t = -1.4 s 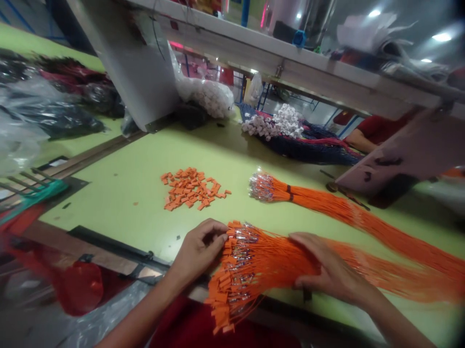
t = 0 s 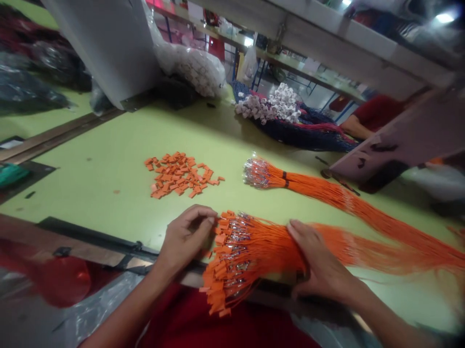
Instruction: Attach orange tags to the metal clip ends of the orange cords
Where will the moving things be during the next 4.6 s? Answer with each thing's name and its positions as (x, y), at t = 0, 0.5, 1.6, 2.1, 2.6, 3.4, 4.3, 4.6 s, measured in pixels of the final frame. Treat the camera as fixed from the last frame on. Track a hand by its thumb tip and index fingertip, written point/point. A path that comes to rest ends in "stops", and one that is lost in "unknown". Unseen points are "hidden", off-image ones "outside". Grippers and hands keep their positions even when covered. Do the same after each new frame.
orange cord bundle with tags: (283, 247) (285, 252) (301, 219) (280, 232) (290, 224) (294, 222) (293, 221) (297, 223)
black band: hidden hidden hidden hidden hidden hidden (322, 208) (308, 235)
left hand: (213, 219)/(215, 218) (232, 231)/(242, 226) (287, 300)/(298, 280) (282, 279)/(287, 257) (276, 224)/(279, 222) (287, 231)/(286, 227) (298, 241)/(290, 231) (307, 236)/(296, 230)
right hand: (293, 297)/(289, 225) (290, 274)/(292, 227) (309, 230)/(297, 222) (297, 240)/(295, 238) unknown

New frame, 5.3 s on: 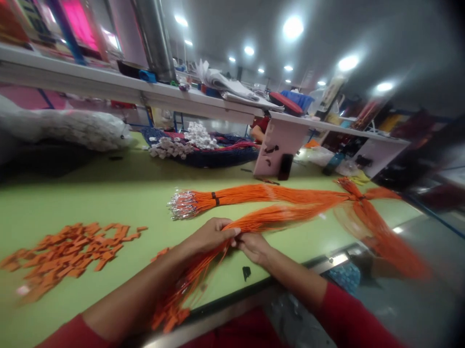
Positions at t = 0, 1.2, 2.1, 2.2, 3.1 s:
black band: (238, 237) hidden (232, 242) (233, 239) (215, 238)
right hand: (227, 232)/(231, 233) (252, 240)/(249, 234) (232, 255)/(237, 247) (234, 245)/(237, 238) (206, 252)/(196, 249)

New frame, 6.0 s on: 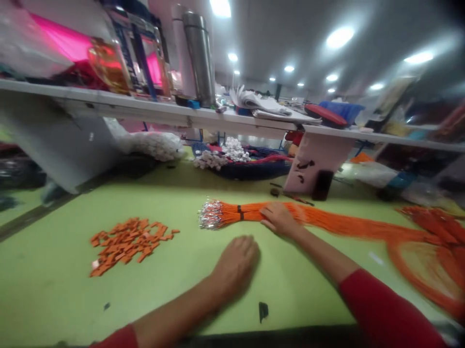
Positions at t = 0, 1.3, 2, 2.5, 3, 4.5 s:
orange cord bundle with metal clips: (262, 216) (263, 254) (259, 254) (262, 254) (265, 252) (263, 227)
orange cord bundle with metal clips: (258, 207) (261, 219) (264, 213) stops
black band: (241, 217) (241, 217) (241, 217) (241, 217) (241, 217) (246, 226)
left hand: (248, 257)/(258, 247) (251, 221)/(245, 220) (221, 262)/(223, 259) (221, 255)/(222, 259) (221, 264)/(225, 251) (249, 224)/(249, 227)
right hand: (261, 221)/(261, 215) (298, 193)/(297, 193) (247, 255)/(255, 255) (267, 242)/(266, 246) (288, 198)/(286, 193) (250, 230)/(248, 230)

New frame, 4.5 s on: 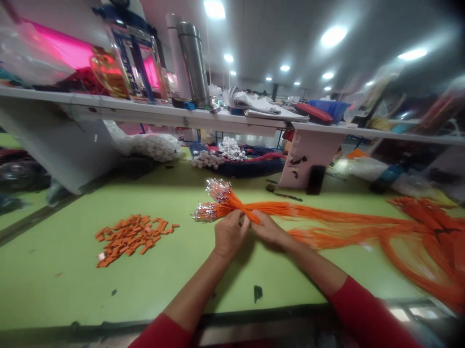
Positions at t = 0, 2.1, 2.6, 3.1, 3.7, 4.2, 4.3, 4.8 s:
orange cord bundle with metal clips: (258, 219) (255, 249) (255, 246) (245, 249) (252, 242) stops
black band: (242, 218) outside hidden hidden hidden hidden hidden hidden
left hand: (244, 216)/(244, 218) outside unknown
right hand: (245, 221)/(244, 221) (239, 259)/(238, 255) (236, 254)/(241, 252) (210, 269)/(212, 248) (208, 232)/(214, 233) (206, 236)/(209, 228) stops

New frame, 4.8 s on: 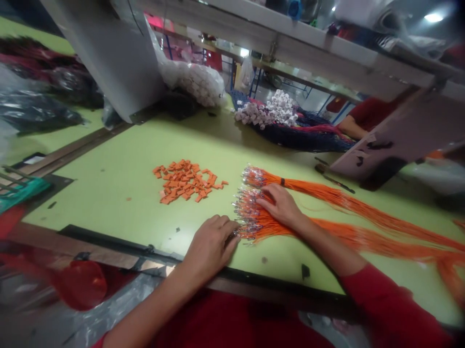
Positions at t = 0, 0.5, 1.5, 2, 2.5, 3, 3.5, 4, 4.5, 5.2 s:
small bunch of orange cords: hidden hidden (250, 248) (252, 242) (252, 244) (251, 253) (264, 242) (270, 238) (256, 237) (250, 242)
left hand: (238, 235)/(240, 230) (237, 235)/(239, 223) (232, 251)/(234, 255) (232, 239)/(237, 236) (236, 250)/(239, 251) (238, 255)/(240, 259) (236, 238)/(247, 227) (247, 213)/(252, 220) (219, 227)/(224, 219) (243, 249)/(240, 238)
right hand: (258, 201)/(259, 192) (255, 249)/(250, 228) (257, 248)/(251, 246) (254, 247)/(251, 231) (261, 254)/(250, 236) (264, 252)/(259, 253) (271, 246)/(262, 245) (271, 244)/(271, 246) (257, 246)/(250, 238) (257, 249)/(246, 243)

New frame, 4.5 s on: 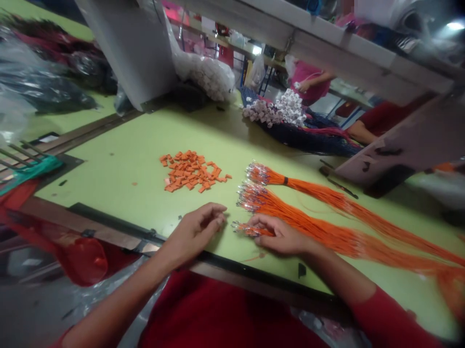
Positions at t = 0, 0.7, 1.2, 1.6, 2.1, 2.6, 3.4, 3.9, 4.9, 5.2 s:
small bunch of orange cords: (256, 231) (249, 236) (250, 228) (250, 229) (255, 220) (253, 225) (254, 224) (251, 221) (250, 226) (254, 223)
pile of orange tags: (192, 171) (192, 171) (192, 171) (192, 171) (192, 171) (188, 179) (183, 190) (179, 194) (174, 192) (182, 190)
left hand: (220, 218)/(225, 212) (242, 242)/(240, 231) (233, 229)/(232, 232) (240, 231)/(236, 235) (231, 208)/(236, 195) unknown
right hand: (256, 240)/(249, 231) (255, 244)/(245, 236) (246, 231)/(250, 238) (244, 234)/(250, 239) (248, 225)/(254, 231) (246, 228)/(253, 235) stops

